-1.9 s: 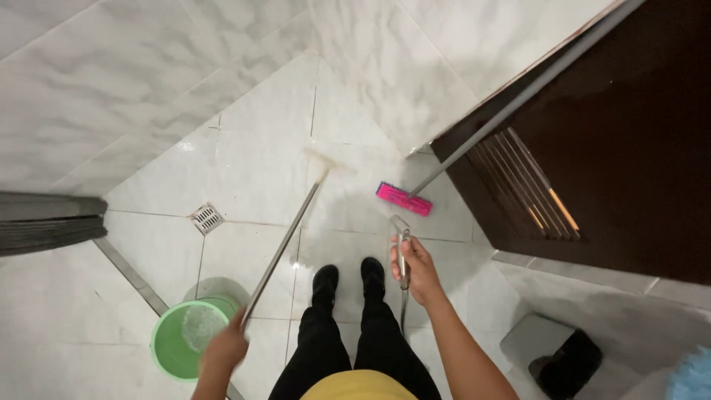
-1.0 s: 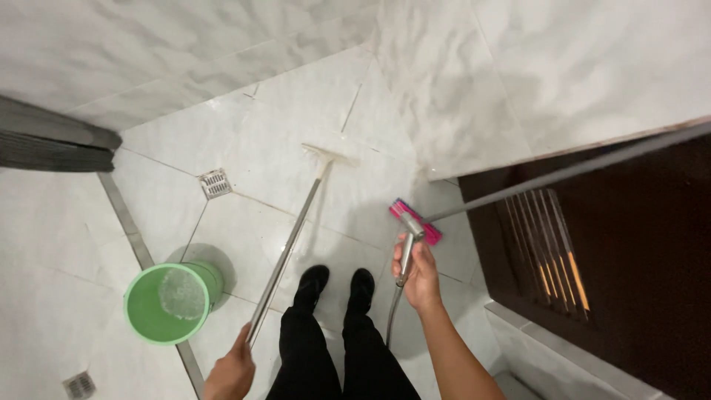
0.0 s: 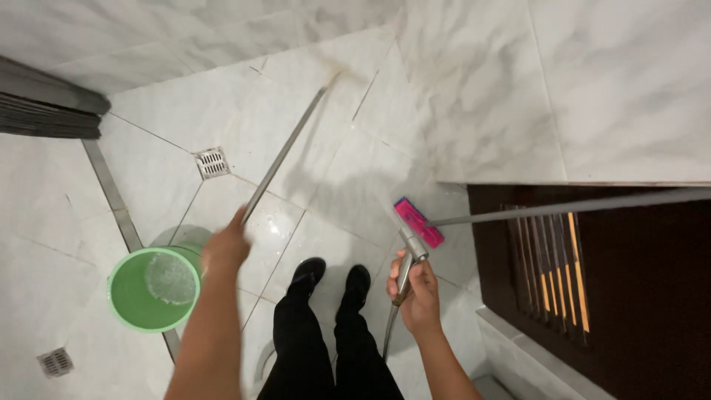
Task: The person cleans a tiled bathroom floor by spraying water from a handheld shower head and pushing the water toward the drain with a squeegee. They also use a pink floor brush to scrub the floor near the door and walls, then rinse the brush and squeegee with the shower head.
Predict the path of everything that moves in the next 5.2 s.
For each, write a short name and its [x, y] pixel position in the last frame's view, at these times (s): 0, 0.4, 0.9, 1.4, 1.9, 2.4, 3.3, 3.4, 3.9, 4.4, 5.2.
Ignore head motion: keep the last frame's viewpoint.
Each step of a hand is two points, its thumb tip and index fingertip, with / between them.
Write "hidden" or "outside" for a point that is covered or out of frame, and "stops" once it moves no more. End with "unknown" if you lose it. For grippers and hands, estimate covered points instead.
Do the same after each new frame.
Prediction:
long-handled floor squeegee: [286, 151] [285, 185] [316, 109] [304, 109] [238, 146] [228, 219] [177, 244] [145, 207] [160, 268] [150, 257] [186, 270]
chrome handheld shower sprayer with hose: [409, 261] [412, 248] [399, 237] [375, 234] [357, 252] [329, 256] [310, 278] [307, 281] [288, 285] [280, 288] [325, 285]
left hand: [241, 236]/[243, 207] [239, 279]/[239, 257] [260, 167]/[265, 155] [255, 157]/[261, 147] [187, 212]/[190, 198] [221, 310]/[213, 288] [205, 335]/[195, 315] [190, 296]/[173, 274] [204, 352]/[192, 333] [201, 343]/[180, 320] [207, 375]/[197, 341]
right hand: [417, 268]/[401, 253] [425, 259]/[407, 241] [411, 241]/[395, 229] [384, 235]/[370, 226] [368, 252]/[353, 241] [333, 256]/[320, 249] [315, 276]/[301, 271] [311, 280]/[298, 275] [292, 284]/[280, 281] [279, 289]/[272, 284] [331, 288]/[317, 283]

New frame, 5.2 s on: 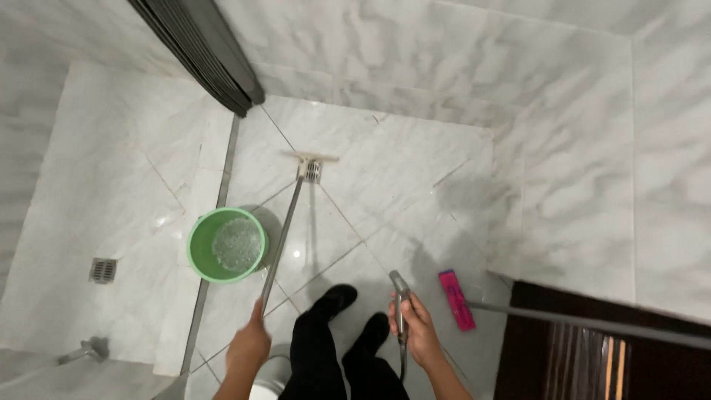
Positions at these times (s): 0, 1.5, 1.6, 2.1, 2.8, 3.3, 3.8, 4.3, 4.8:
long-handled floor squeegee: [282, 239] [397, 226] [366, 230] [365, 245] [615, 385] outside outside outside outside
chrome handheld shower sprayer with hose: [400, 299] [430, 322] [433, 321] [451, 338] outside outside outside outside outside
left hand: [257, 332]/[259, 301] [329, 262]/[343, 241] [284, 262]/[300, 246] [295, 225]/[293, 215] [590, 395]/[584, 385] outside [537, 356]/[532, 341] [474, 365]/[477, 363] [479, 390]/outside
right hand: [405, 303]/[392, 294] [437, 320]/[424, 311] [439, 318]/[426, 310] [462, 335]/[448, 323] outside outside outside outside outside

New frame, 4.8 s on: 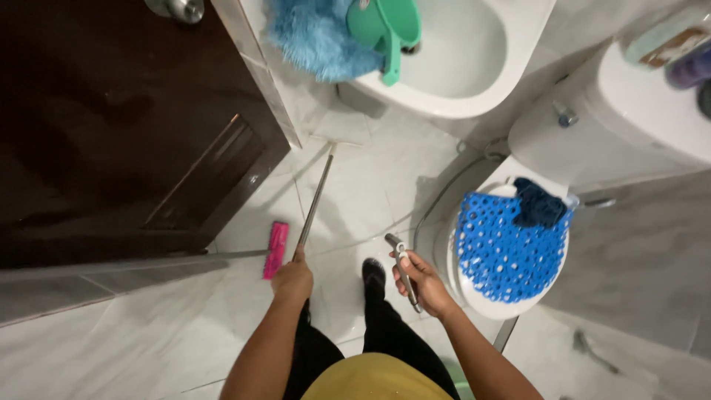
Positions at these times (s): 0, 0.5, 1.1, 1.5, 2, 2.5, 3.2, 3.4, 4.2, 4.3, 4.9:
long-handled floor squeegee: [315, 202] [307, 238] [420, 182] [433, 184] [351, 288] [340, 335] outside [333, 373] outside outside [408, 356]
chrome handheld shower sprayer with hose: [402, 264] [399, 292] [451, 289] [446, 330] [398, 369] outside outside outside outside outside [410, 399]
left hand: [299, 273]/[297, 250] [259, 302]/[264, 282] [384, 236]/[385, 222] [402, 235]/[404, 208] [288, 343]/[301, 320] outside/[300, 365] outside outside outside outside outside/[406, 394]
right hand: [405, 256]/[392, 253] [402, 286]/[397, 276] [455, 286]/[449, 277] [451, 325]/[443, 321] [395, 375]/[398, 366] outside outside outside outside outside outside/[411, 395]

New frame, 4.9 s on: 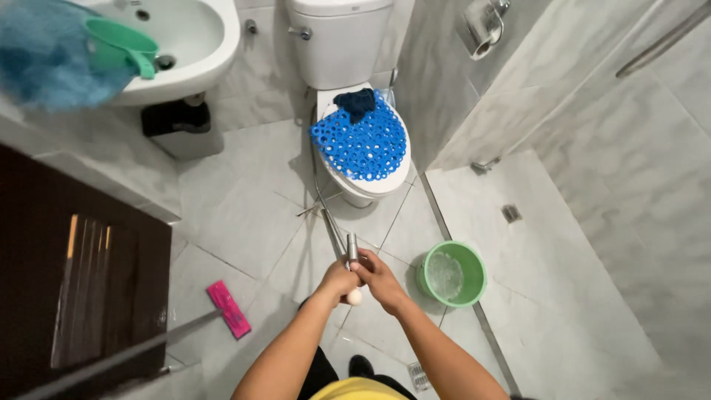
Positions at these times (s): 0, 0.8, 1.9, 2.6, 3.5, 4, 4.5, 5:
long-handled floor squeegee: [333, 236] [329, 223] [425, 300] [468, 225] [443, 150] [454, 195] [457, 193] [449, 170]
chrome handheld shower sprayer with hose: [352, 252] [358, 250] [383, 232] [424, 156] [435, 134] [442, 152] [445, 150] [422, 153]
left hand: [366, 282]/[360, 263] [359, 261]/[356, 253] [386, 243]/[378, 233] [422, 156]/[420, 167] [433, 137]/[434, 150] [441, 153]/[441, 167] [444, 151]/[446, 164] [422, 153]/[425, 164]
right hand: [353, 266]/[354, 252] [347, 282]/[364, 260] [430, 380]/[431, 384] [493, 288]/[488, 290] [463, 191]/[460, 181] [482, 251]/[478, 242] [482, 248]/[482, 244] [477, 221]/[475, 206]

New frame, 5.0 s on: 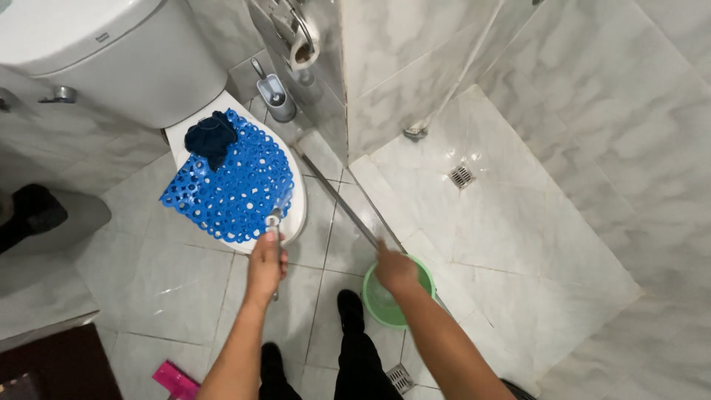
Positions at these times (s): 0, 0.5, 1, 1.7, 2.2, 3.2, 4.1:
long-handled floor squeegee: [340, 202] [405, 297] [409, 306] [418, 325] [381, 269] [384, 185] [400, 221]
chrome handheld shower sprayer with hose: [273, 230] [295, 226] [308, 236] [303, 250] [300, 246] [293, 250] [328, 227]
left hand: [270, 234]/[284, 239] [290, 232]/[304, 238] [302, 245]/[311, 251] [298, 257]/[310, 266] [299, 253]/[308, 258] [289, 249]/[303, 254] [324, 230]/[334, 238]
right hand: [386, 263]/[382, 239] [460, 383]/[470, 382] [465, 397]/[472, 387] outside [437, 344]/[429, 318] [454, 184]/[449, 184] [467, 263]/[466, 251]

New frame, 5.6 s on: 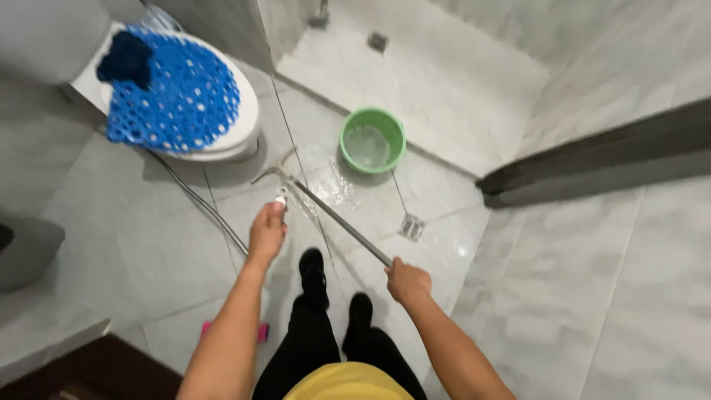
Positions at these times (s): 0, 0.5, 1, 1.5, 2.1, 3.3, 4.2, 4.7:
long-handled floor squeegee: [342, 222] [448, 280] [356, 261] [451, 296] [350, 245] [434, 311] [388, 286] [381, 262]
chrome handheld shower sprayer with hose: [280, 202] [336, 232] [316, 249] [317, 250] [274, 240] [351, 254] [349, 273] [355, 266]
left hand: [278, 205]/[287, 213] [333, 234]/[333, 243] [310, 251]/[311, 260] [308, 252]/[312, 263] [265, 242]/[274, 258] [345, 253]/[344, 263] [343, 272]/[340, 279] [348, 265]/[344, 272]
right hand: [391, 272]/[400, 273] [518, 345]/[524, 340] [422, 306]/[431, 303] [525, 355]/[537, 357] [410, 282]/[423, 286] [472, 395]/outside [452, 306]/[462, 305] [433, 275]/[428, 259]

